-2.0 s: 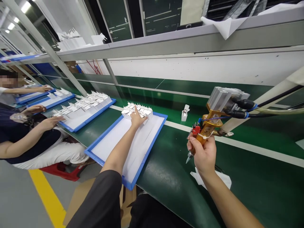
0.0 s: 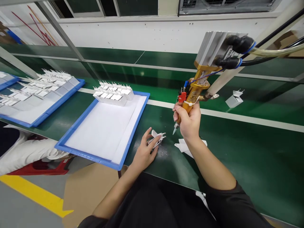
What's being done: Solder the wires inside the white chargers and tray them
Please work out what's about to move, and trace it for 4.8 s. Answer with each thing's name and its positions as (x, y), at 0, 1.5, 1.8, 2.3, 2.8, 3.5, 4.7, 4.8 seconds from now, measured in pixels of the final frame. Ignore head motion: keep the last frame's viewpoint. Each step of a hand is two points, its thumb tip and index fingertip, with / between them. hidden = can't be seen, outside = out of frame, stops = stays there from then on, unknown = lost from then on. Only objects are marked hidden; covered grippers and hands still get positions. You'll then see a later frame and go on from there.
gold glue dispenser gun: (195, 92) (181, 108) (181, 107) (185, 109) (185, 111) (193, 100) (191, 96) (191, 97)
white charger: (156, 139) (158, 147) (157, 147) (165, 149) (165, 149) (155, 152) (155, 146) (156, 146)
left hand: (156, 147)/(161, 137) (162, 151)/(160, 141) (161, 151)/(159, 143) (172, 152)/(166, 146) (174, 152)/(167, 144) (158, 154)/(154, 151) (159, 148)/(157, 141) (160, 149)/(157, 141)
right hand: (177, 107)/(183, 104) (157, 127)/(167, 123) (155, 128)/(168, 126) (160, 129)/(166, 120) (157, 132)/(168, 122) (167, 116)/(178, 111) (168, 113)/(177, 110) (168, 113)/(177, 109)

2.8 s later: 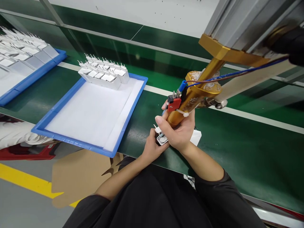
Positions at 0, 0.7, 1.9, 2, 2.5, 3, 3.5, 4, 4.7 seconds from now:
gold glue dispenser gun: (194, 97) (204, 84) (200, 80) (200, 81) (213, 70) (209, 73) (205, 75) (208, 74) (205, 71)
white charger: (161, 138) (151, 141) (151, 135) (152, 135) (143, 111) stops
white charger: (274, 88) (274, 88) (274, 88) (274, 88) (274, 88) (159, 65) (164, 95) (159, 137) (155, 133)
left hand: (169, 141)/(163, 134) (153, 143)/(148, 140) (154, 137)/(153, 130) (154, 138)/(152, 130) (143, 116)/(140, 108) (159, 76)/(147, 58) (155, 102)/(159, 85) (166, 146)/(157, 123) (153, 127)/(151, 123)
right hand: (158, 119)/(171, 110) (171, 102)/(182, 98) (171, 99)/(181, 97) (171, 99)/(180, 95) (188, 87)/(195, 84) unknown

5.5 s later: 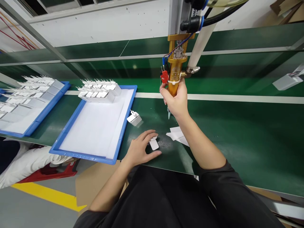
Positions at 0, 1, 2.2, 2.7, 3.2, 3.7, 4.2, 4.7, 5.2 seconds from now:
gold glue dispenser gun: (175, 70) (175, 70) (155, 104) (155, 104) (154, 104) (154, 107) (156, 106) (156, 107) (156, 102)
white charger: (153, 143) (148, 142) (143, 146) (143, 146) (144, 145) (149, 146) (151, 148) (152, 147) (150, 140)
left hand: (159, 151)/(158, 136) (143, 141)/(144, 132) (153, 147)/(149, 137) (153, 147)/(149, 138) (153, 147)/(150, 138) (160, 147)/(155, 136) (163, 147)/(155, 141) (164, 147)/(157, 140) (158, 144)/(153, 138)
right hand: (162, 90)/(168, 81) (160, 91)/(167, 83) (132, 126)/(144, 123) (136, 125)/(140, 118) (137, 125)/(141, 118) (127, 131)/(136, 120) (134, 132)/(141, 129) (132, 132)/(137, 123) (137, 128)/(145, 125)

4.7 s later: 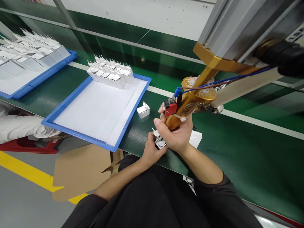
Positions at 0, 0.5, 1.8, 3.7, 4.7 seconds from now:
gold glue dispenser gun: (190, 103) (193, 97) (200, 83) (215, 72) (192, 94)
white charger: (160, 141) (160, 135) (148, 134) (146, 110) (146, 110)
white charger: hidden hidden hidden (167, 127) (157, 133)
left hand: (168, 145)/(161, 136) (163, 140)/(158, 133) (152, 137)/(152, 129) (157, 132)/(161, 115) (160, 138)/(158, 129)
right hand: (155, 121)/(163, 113) (165, 118)/(171, 118) (172, 97)/(180, 97) (195, 84)/(199, 83) (159, 108)/(173, 107)

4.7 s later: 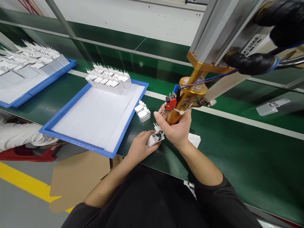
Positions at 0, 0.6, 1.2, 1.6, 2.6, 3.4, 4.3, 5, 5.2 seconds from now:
gold glue dispenser gun: (186, 100) (184, 102) (184, 102) (184, 105) (185, 107) (191, 94) (192, 93) (194, 86) (193, 86)
white charger: (155, 138) (154, 139) (154, 139) (158, 143) hidden (159, 138) (159, 137) (161, 133) (161, 134)
left hand: (158, 143)/(156, 134) (158, 143)/(158, 133) (158, 144)/(157, 134) (164, 146)/(163, 133) unknown
right hand: (155, 114)/(168, 113) (155, 118)/(162, 112) (156, 119)/(165, 114) (150, 123)/(162, 115) (155, 126)/(162, 120) (169, 114)/(174, 109) (169, 113)/(176, 106) (175, 103)/(181, 98) (174, 103)/(181, 98)

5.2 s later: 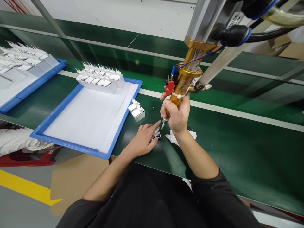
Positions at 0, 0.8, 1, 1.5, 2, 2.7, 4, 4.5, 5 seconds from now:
gold glue dispenser gun: (184, 82) (185, 82) (186, 80) (187, 83) (185, 88) (188, 87) (185, 83) (190, 80) (187, 83)
white charger: (135, 108) (135, 108) (136, 107) (134, 112) (71, 113) (78, 90) (69, 82) stops
white charger: (139, 114) (139, 114) (139, 112) (138, 117) (85, 111) (85, 92) (75, 84) stops
white charger: (156, 133) (153, 125) (145, 118) (142, 124) (94, 109) (90, 93) (83, 86) stops
white charger: (237, 99) (237, 99) (237, 99) (237, 99) (237, 99) (237, 99) (161, 46) (146, 136) (145, 135)
left hand: (157, 137)/(161, 124) (155, 129)/(152, 119) (148, 120)/(143, 102) (144, 122)/(134, 102) (63, 104)/(88, 95) (95, 95)/(66, 80) (146, 81)/(144, 68) (147, 143)/(148, 130) (145, 142)/(154, 134)
right hand: (165, 101)/(172, 95) (165, 99)/(173, 94) (166, 99)/(173, 94) (168, 99)/(175, 95) (167, 100)/(174, 97) (169, 97)/(173, 97) (170, 91)/(173, 90) (171, 94)/(179, 90) (166, 99)/(172, 95)

